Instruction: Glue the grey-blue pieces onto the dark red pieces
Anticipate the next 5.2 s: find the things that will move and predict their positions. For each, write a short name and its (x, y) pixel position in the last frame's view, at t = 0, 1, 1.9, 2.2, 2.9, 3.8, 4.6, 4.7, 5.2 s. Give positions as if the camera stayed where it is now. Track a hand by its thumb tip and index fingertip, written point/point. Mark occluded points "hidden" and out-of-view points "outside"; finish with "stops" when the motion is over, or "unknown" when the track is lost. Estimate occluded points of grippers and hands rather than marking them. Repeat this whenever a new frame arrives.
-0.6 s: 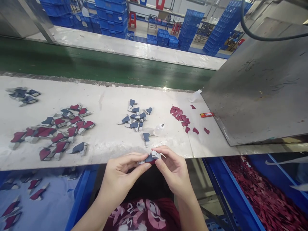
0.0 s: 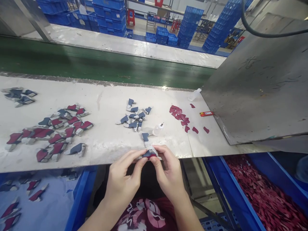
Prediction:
grey-blue piece with dark red cover: (150, 154) (145, 154) (86, 130) stops
clear glue bottle: (157, 130) (157, 130) (160, 130) (161, 127) (159, 146) (161, 147) (162, 149) (161, 149) (158, 148)
grey-blue piece: (124, 119) (124, 119) (122, 119) (122, 131) (137, 144) stops
left hand: (144, 158)/(149, 152) (148, 157)/(150, 151) (121, 123)/(121, 120) (118, 134)/(120, 135) (135, 146)/(135, 144) stops
right hand: (153, 156)/(150, 149) (151, 153)/(147, 150) (145, 143)/(154, 125) (147, 135)/(157, 121) (153, 144)/(155, 142) (156, 144)/(157, 142) (157, 145)/(157, 145) (157, 145)/(157, 145) (153, 144)/(151, 144)

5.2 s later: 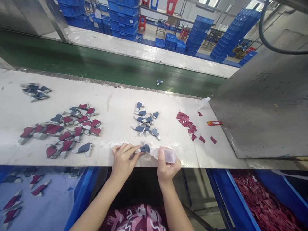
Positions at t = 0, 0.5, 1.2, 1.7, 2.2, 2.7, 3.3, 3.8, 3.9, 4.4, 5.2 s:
clear glue bottle: (166, 155) (162, 153) (184, 148) (166, 134) (164, 130) stops
grey-blue piece: (144, 149) (143, 148) (142, 149) (142, 148) (142, 148) (142, 148) (148, 151) (154, 156) (153, 156) (155, 157) (160, 163)
dark red piece: hidden hidden hidden hidden (190, 128) (191, 138) (158, 152) (155, 160) (154, 160) (156, 162) (161, 169)
grey-blue piece: (159, 82) (159, 82) (159, 82) (159, 82) (146, 68) (167, 104) hidden hidden hidden hidden hidden
left hand: (140, 150)/(142, 149) (139, 150)/(142, 149) (140, 154)/(138, 145) (136, 82)/(130, 80) (138, 79)/(135, 79) (144, 114)/(145, 110) (144, 154)/(146, 148) (145, 163)/(151, 155) (147, 165)/(150, 156) (154, 165)/(151, 155) (158, 173)/(157, 162)
right hand: (160, 150)/(158, 150) (157, 149)/(157, 147) (183, 143)/(182, 142) (160, 136)/(170, 126) (192, 130)/(187, 127) (188, 137)/(187, 134) (157, 153)/(156, 151) (158, 160)/(158, 162) (157, 161)/(158, 163) (162, 163)/(160, 167) (167, 166)/(158, 162)

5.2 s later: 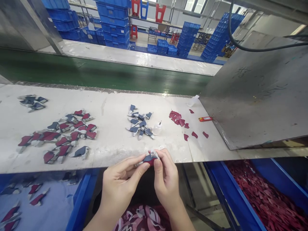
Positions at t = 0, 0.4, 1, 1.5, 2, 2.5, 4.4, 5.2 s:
clear glue bottle: (157, 129) (157, 129) (157, 129) (157, 129) (157, 129) (157, 129) hidden (160, 149)
grey-blue piece: (150, 157) (151, 159) (147, 156) (146, 155) (144, 153) (143, 154) hidden (62, 131)
dark red piece: (151, 162) (153, 164) (149, 159) (146, 157) (146, 155) (144, 155) hidden (62, 131)
grey-blue piece: hidden hidden (179, 89) (179, 89) (179, 89) (179, 89) (160, 89) (138, 143)
left hand: (148, 166)/(147, 156) (147, 168)/(149, 160) (147, 162)/(146, 155) (147, 161)/(146, 154) (142, 157)/(141, 154) (140, 157)/(140, 154) (161, 89)/(159, 90) (137, 148)/(138, 145)
right hand: (156, 160)/(148, 156) (158, 163)/(149, 158) (156, 156)/(148, 158) (149, 151)/(144, 155) (149, 151)/(140, 156) (145, 154)/(139, 153) unknown

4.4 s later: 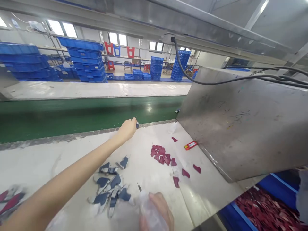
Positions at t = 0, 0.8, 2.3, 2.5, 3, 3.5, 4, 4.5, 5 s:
clear glue bottle: hidden outside outside outside outside outside outside (158, 208) (136, 191)
grey-blue piece: (137, 124) outside outside outside outside outside outside outside hidden
left hand: (137, 124)/(136, 125) outside outside outside outside outside/(109, 230) outside outside/(102, 219) (121, 121)/(118, 116)

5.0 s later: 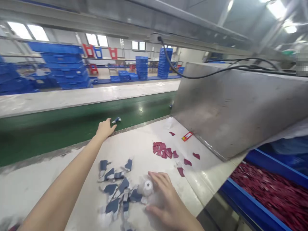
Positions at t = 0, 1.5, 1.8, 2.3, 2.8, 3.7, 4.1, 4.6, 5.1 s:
dark red piece: (181, 171) outside outside outside outside hidden hidden outside outside
left hand: (118, 125)/(113, 121) outside outside outside outside outside outside outside outside
right hand: (150, 204)/(150, 174) outside outside outside outside outside outside outside outside

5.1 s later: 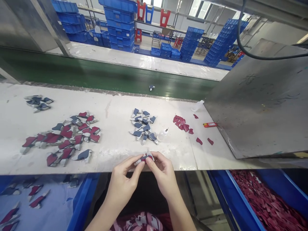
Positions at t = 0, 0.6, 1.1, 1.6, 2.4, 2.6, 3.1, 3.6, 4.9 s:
clear glue bottle: (163, 135) (163, 135) (163, 135) (164, 142) (167, 156) (162, 160) (160, 159) (162, 159) (157, 158)
grey-blue piece: (152, 88) (152, 88) (152, 88) (140, 79) (139, 151) stops
left hand: (144, 163)/(145, 156) (91, 145)/(89, 138) (127, 86)/(123, 85) (134, 85)/(134, 84) (139, 153)/(137, 151) stops
right hand: (147, 158)/(144, 157) (158, 150)/(156, 145) (156, 144)/(156, 133) unknown

